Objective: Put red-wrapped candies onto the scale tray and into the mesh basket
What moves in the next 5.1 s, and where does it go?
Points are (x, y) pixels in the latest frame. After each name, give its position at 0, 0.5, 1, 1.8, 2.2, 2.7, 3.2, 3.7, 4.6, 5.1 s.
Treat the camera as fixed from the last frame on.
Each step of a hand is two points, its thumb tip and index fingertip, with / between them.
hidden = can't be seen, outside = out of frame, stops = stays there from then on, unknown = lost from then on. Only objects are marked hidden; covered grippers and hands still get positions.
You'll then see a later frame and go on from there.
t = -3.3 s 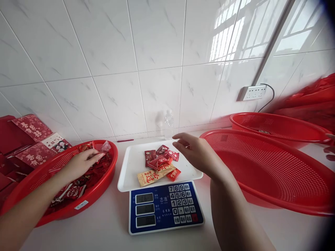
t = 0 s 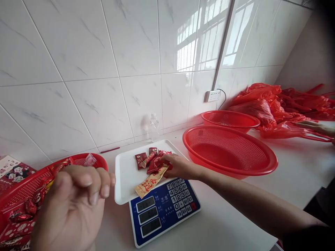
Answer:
long gold snack packet: (151, 182) (151, 182) (151, 182) (151, 182) (151, 182) (152, 181) (181, 165) (205, 152) stops
red candy packet with white flowers: (165, 153) (165, 153) (163, 154) (219, 158) (219, 158) (219, 158) (219, 158) (219, 158) (219, 158) hidden
left hand: (75, 172)/(95, 182) (137, 168)/(135, 165) (141, 169)/(139, 163) (140, 169)/(139, 163) (151, 201)/(154, 178) (149, 184)/(156, 191) (137, 163)/(138, 160) (141, 168)/(143, 165) (138, 171)/(142, 166) (133, 169)/(137, 164)
right hand: (166, 175)/(159, 163) (194, 143)/(189, 139) (164, 156)/(159, 152) (160, 163)/(154, 153) (193, 145)/(189, 138) (162, 187)/(152, 177) (195, 143)/(189, 138) (160, 169)/(152, 166) (151, 162)/(144, 160) (173, 148)/(173, 138)

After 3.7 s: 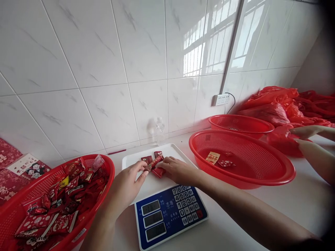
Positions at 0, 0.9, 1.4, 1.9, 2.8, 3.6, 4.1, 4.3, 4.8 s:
left hand: (146, 170)/(149, 168) (144, 174)/(148, 168) (139, 171)/(143, 166) (142, 172)/(144, 165) (149, 179)/(150, 170) (73, 228)/(70, 201) (71, 237)/(77, 206) (67, 233)/(74, 220) (92, 170)/(85, 171)
right hand: (165, 172)/(157, 169) (157, 165)/(149, 163) (179, 152)/(179, 142) (142, 170)/(139, 167) (201, 148)/(195, 140) (166, 158)/(161, 147) (167, 159)/(162, 148) (168, 159)/(162, 148) (166, 159)/(160, 149)

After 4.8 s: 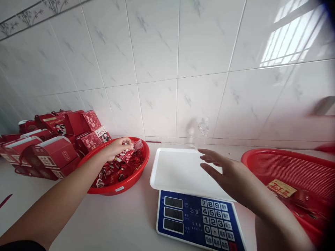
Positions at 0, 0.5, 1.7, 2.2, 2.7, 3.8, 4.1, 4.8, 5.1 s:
red packet with round white logo: (126, 149) (190, 160) (185, 176) stops
red candy packet with white flowers: hidden (198, 161) (201, 172) stops
red and gold snack packet: hidden hidden hidden hidden hidden hidden hidden (120, 163) (122, 155)
left hand: (135, 147)/(131, 146) (197, 145)/(189, 147) (184, 152)/(182, 150) (184, 160)/(182, 156) (158, 147)/(158, 148) unknown
right hand: (202, 163)/(198, 151) (198, 162)/(194, 147) (200, 164)/(196, 152) (189, 183)/(185, 179) (194, 172)/(187, 170) (193, 173)/(186, 164) (193, 172)/(186, 162) stops

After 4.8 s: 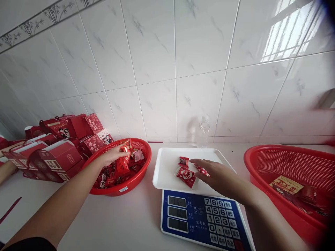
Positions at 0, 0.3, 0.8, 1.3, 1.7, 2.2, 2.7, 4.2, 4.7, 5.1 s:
red and gold snack packet: (123, 165) (125, 156) (131, 155) (131, 153) (167, 152) (190, 151) (198, 167) (196, 172) stops
small orange-red candy packet: hidden hidden hidden hidden hidden hidden (196, 152) (195, 165) stops
left hand: (131, 153)/(130, 149) (131, 151)/(130, 148) (134, 152)/(135, 150) (133, 157)/(136, 148) (172, 150)/(173, 148) (200, 152)/(204, 149) (206, 167)/(203, 163) (119, 173)/(118, 170) (120, 172)/(121, 169) (124, 170)/(124, 165)
right hand: (196, 171)/(188, 159) (196, 171)/(188, 160) (197, 171)/(190, 162) (198, 170)/(190, 161) (206, 167)/(199, 157) (203, 161)/(195, 148) (208, 154)/(200, 153) (202, 166)/(197, 158) stops

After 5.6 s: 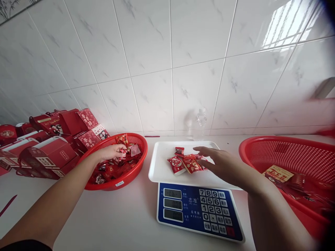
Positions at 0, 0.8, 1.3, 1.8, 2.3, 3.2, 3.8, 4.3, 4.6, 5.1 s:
red and gold snack packet: (191, 165) (191, 165) (191, 165) (191, 165) (191, 165) (191, 165) (190, 162) (191, 155) (229, 135) (234, 143)
dark red candy with white label: hidden hidden hidden (116, 152) (164, 137) (192, 147) stops
red packet with white label: hidden hidden hidden hidden (153, 137) (163, 144) (161, 146) (154, 144) stops
left hand: (128, 156)/(129, 152) (126, 161)/(125, 159) (120, 161)/(119, 158) (119, 149)/(118, 149) (157, 134)/(157, 136) (160, 140)/(159, 146) (163, 143)/(168, 143) (156, 138)/(160, 139) stops
right hand: (198, 158)/(193, 149) (196, 158)/(191, 151) (196, 159)/(191, 151) (209, 155)/(203, 145) (187, 155)/(183, 143) (199, 148)/(195, 143) (192, 162)/(188, 160) (191, 156)/(186, 154) (227, 134)/(223, 131) (260, 155)/(265, 154)

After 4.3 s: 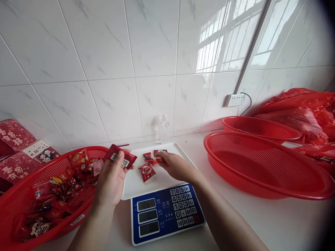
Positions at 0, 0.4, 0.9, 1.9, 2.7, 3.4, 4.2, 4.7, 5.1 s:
red packet with round white logo: (147, 172) (147, 172) (147, 172) (147, 172) (146, 171) (216, 151) hidden hidden hidden
red candy packet with white flowers: (171, 163) (171, 163) (171, 163) (169, 163) (223, 163) (223, 163) hidden hidden hidden
red and gold snack packet: (160, 160) (186, 137) (190, 143) (197, 155) hidden hidden hidden hidden hidden
red packet with white label: (121, 158) (123, 158) (122, 159) (126, 159) (125, 160) (119, 160) (113, 159) (124, 159) (129, 161)
red mesh basket: (266, 165) (266, 165) (265, 164) (214, 149) stops
left hand: (123, 151)/(127, 152) (124, 152)/(128, 152) (124, 152)/(130, 153) (129, 153)/(134, 156) (127, 154)/(134, 156) (120, 153)/(127, 154) (115, 154)/(122, 153) (125, 156)/(132, 152) (131, 159)/(137, 157)
right hand: (160, 162)/(156, 161) (184, 137)/(182, 134) (206, 149)/(208, 148) (172, 168)/(161, 162) (145, 187)/(143, 186) (167, 154)/(167, 145) (143, 164)/(146, 161) (180, 137)/(184, 140) (195, 158)/(193, 152)

